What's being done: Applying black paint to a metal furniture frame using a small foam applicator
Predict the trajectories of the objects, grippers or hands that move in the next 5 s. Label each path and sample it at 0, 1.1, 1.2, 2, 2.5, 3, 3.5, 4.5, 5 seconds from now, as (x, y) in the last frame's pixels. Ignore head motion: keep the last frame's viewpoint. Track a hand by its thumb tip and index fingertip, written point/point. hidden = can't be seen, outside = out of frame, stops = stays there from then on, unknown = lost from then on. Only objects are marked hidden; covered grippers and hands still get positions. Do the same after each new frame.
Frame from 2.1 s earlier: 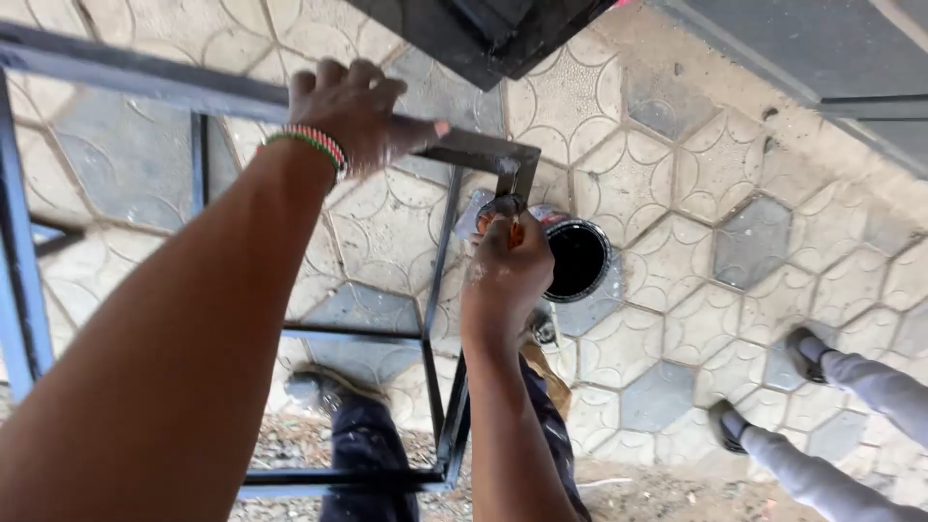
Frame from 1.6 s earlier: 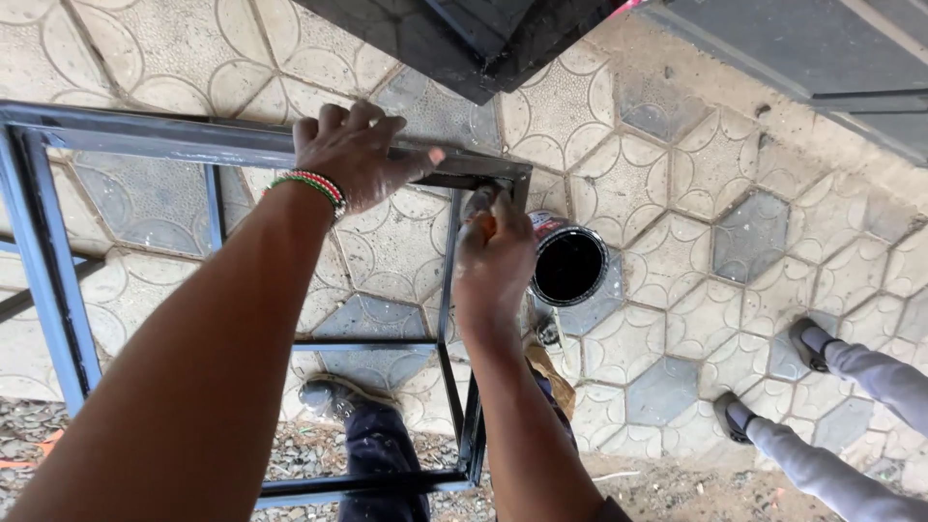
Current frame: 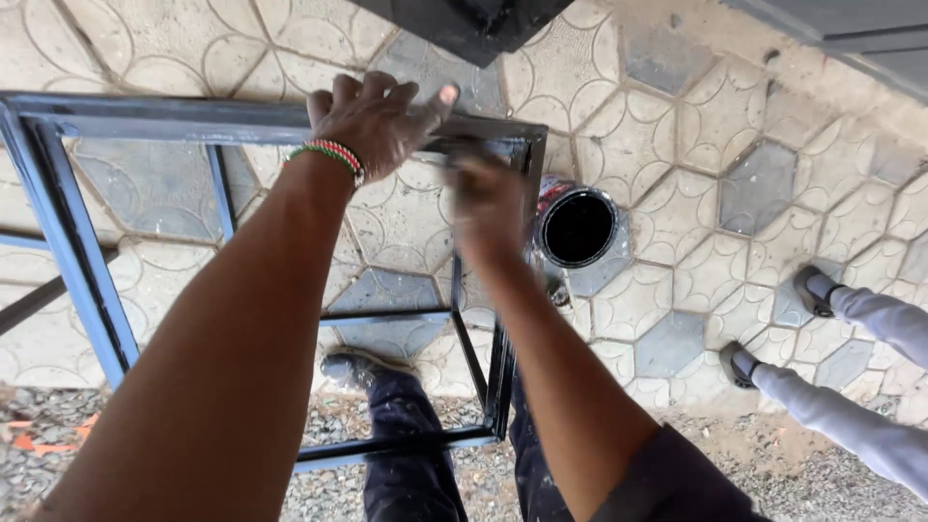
small paint-soaked foam applicator: (461, 157) (494, 141) (493, 145) (537, 129) (545, 138) (503, 147) (517, 138) (567, 257) (537, 147)
black metal furniture frame: (297, 276) (324, 283) (321, 286) (324, 292) (328, 294) (331, 292) (329, 294) (324, 288) (329, 293)
left hand: (451, 93)/(417, 102) (444, 97)/(415, 95) (445, 98)/(414, 91) (449, 103)/(414, 104) (412, 141)/(433, 71) (440, 88)/(410, 107) (431, 89)/(408, 107) (440, 87)/(385, 51) unknown
right hand: (449, 167)/(442, 186) (506, 160)/(514, 175) (512, 169)/(511, 185) (533, 143)/(537, 148) (538, 137)/(537, 141) (517, 155)/(513, 183) (524, 158)/(519, 150) (571, 243)/(572, 245) (523, 155)/(546, 158)

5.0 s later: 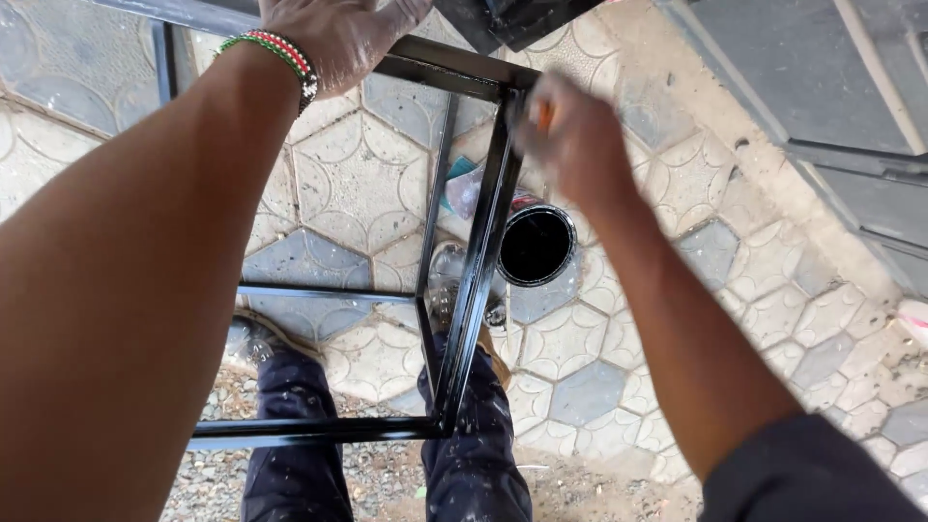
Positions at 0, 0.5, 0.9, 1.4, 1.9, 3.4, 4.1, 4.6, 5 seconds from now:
small paint-soaked foam applicator: (528, 115) (528, 292) (485, 347) (523, 295) (528, 233) (527, 250) (523, 252) (517, 262) (546, 227)
right hand: (510, 120)/(534, 131) (543, 294)/(540, 295) (498, 344)/(494, 349) (531, 303)/(531, 296) (534, 237)/(524, 234) (535, 239)/(539, 244) (528, 244)/(538, 246) (524, 250)/(532, 257) (547, 237)/(540, 214)

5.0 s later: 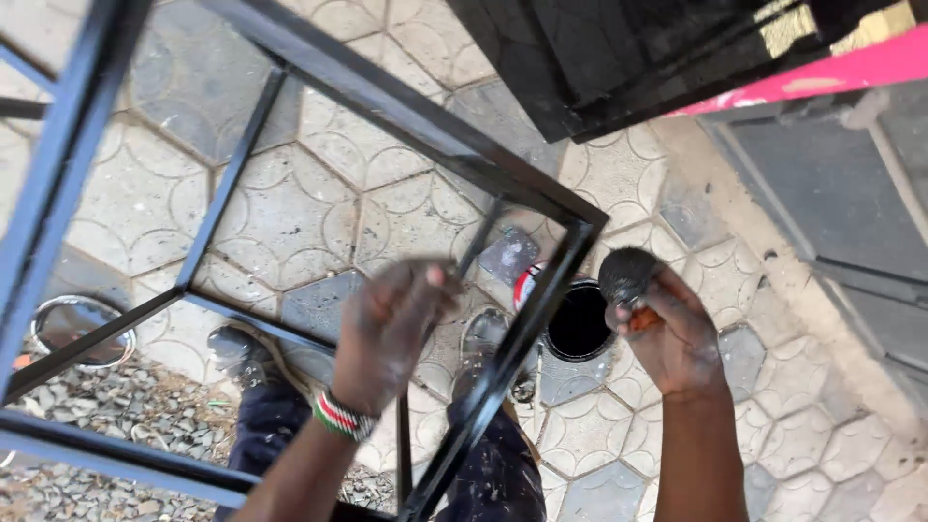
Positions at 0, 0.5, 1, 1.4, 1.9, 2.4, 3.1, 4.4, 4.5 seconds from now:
small paint-soaked foam applicator: (628, 278) (427, 150) (373, 125) (323, 88) (421, 139) (326, 65) outside outside outside
black metal furniture frame: (268, 276) (268, 276) (333, 281) (320, 282) (335, 289) (344, 290) (330, 284) (306, 267) (295, 265)
left hand: (434, 272)/(452, 274) outside outside/(30, 3) outside outside/(64, 10) outside/(90, 16) outside/(72, 10) outside/(103, 20) outside/(99, 14)
right hand: (629, 288)/(623, 266) (419, 157)/(441, 143) (355, 120)/(376, 111) (324, 121)/(330, 88) (404, 143)/(417, 135) (250, 51)/(261, 62) outside (161, 12)/outside (140, 4)/outside

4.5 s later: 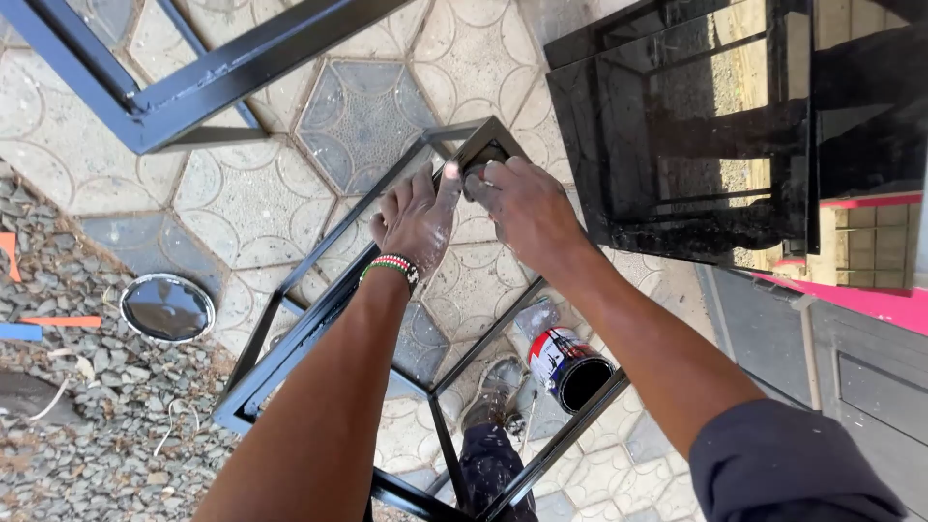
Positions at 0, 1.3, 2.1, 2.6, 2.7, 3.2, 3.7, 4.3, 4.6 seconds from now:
small paint-soaked foam applicator: (477, 180) (610, 269) (348, 337) (431, 242) (385, 298) (290, 397) (373, 302) (251, 405) (311, 340)
left hand: (457, 163)/(430, 165) (455, 166)/(419, 162) (199, 272)/(250, 220) (107, 333)/(169, 275) (74, 354)/(142, 294) outside/(76, 389) outside/(65, 426) outside/(48, 466) outside/(80, 473)
right hand: (495, 196)/(493, 191) (615, 269)/(612, 273) (358, 340)/(354, 320) (430, 257)/(426, 236) (393, 311)/(386, 296) (322, 407)/(295, 398) (369, 317)/(371, 297) (233, 418)/(241, 404) (238, 448)/(237, 453)

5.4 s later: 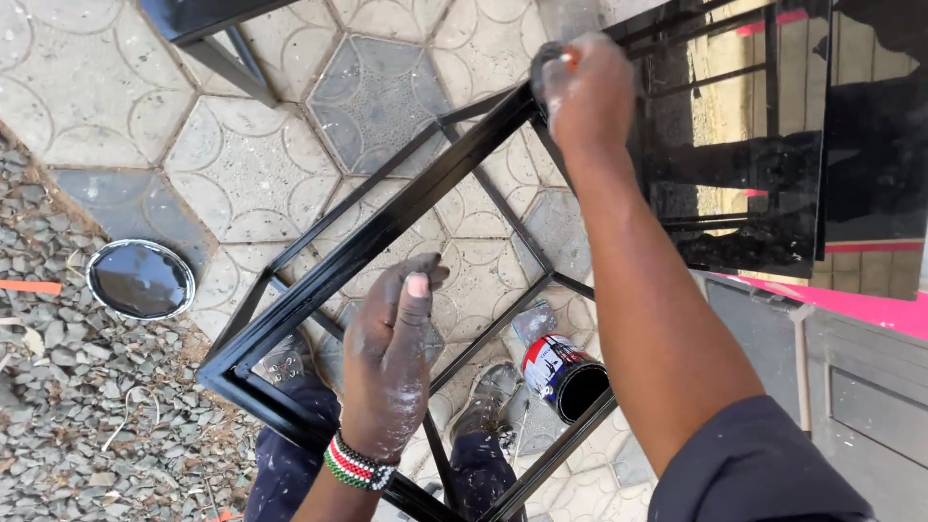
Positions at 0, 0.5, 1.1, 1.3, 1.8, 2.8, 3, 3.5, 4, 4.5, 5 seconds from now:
small paint-soaked foam applicator: (554, 67) (611, 212) (683, 404) (600, 398) (532, 374) (552, 381) (548, 390) (551, 384) (629, 409) (654, 353) (608, 233)
left hand: (420, 285)/(442, 262) (612, 321)/(607, 309) (724, 410)/(701, 399) (692, 457)/(665, 442) (636, 428)/(605, 406) (604, 381)/(575, 371) (600, 367)/(573, 365) (568, 361)/(535, 361) (690, 445)/(680, 445) (625, 393)/(630, 391) (585, 339)/(594, 341)
right hand: (556, 69)/(560, 77) (620, 232)/(612, 229) (689, 406)/(687, 417) (603, 401)/(602, 409) (532, 376)/(536, 371) (563, 382)/(558, 384) (554, 382)/(552, 389) (560, 383)/(557, 384) (633, 415)/(630, 409) (654, 354)/(661, 351) (591, 261)/(610, 247)

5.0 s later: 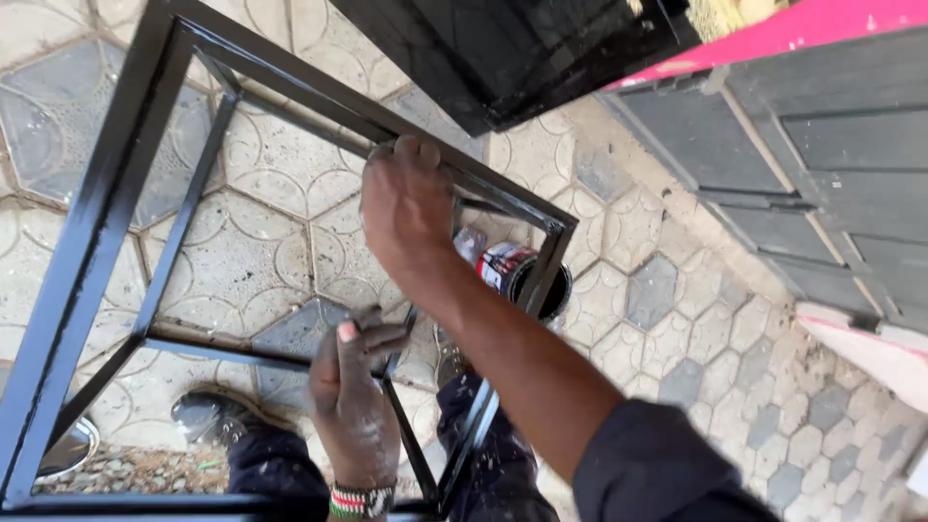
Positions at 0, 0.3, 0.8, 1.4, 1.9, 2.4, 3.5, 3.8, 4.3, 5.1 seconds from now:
small paint-soaked foam applicator: (383, 154) (467, 185) (586, 229) (595, 239) (558, 249) (519, 312) (454, 421) (558, 242) (477, 403) (430, 409)
left hand: (344, 333)/(379, 316) (414, 318)/(442, 310) (464, 318)/(494, 321) (430, 337)/(454, 343) (414, 340)/(432, 325) (418, 349)/(436, 333) (387, 352)/(402, 344) (392, 358)/(408, 351) (359, 369)/(381, 361) (342, 403)/(361, 389)
right hand: (385, 197)/(398, 167) (533, 249)/(532, 250) (590, 234)/(588, 237) (618, 257)/(583, 229) (573, 254)/(570, 256) (545, 326)/(540, 321) (457, 408)/(463, 405) (558, 250)/(569, 238) (488, 433)/(487, 429) (439, 419)/(442, 401)

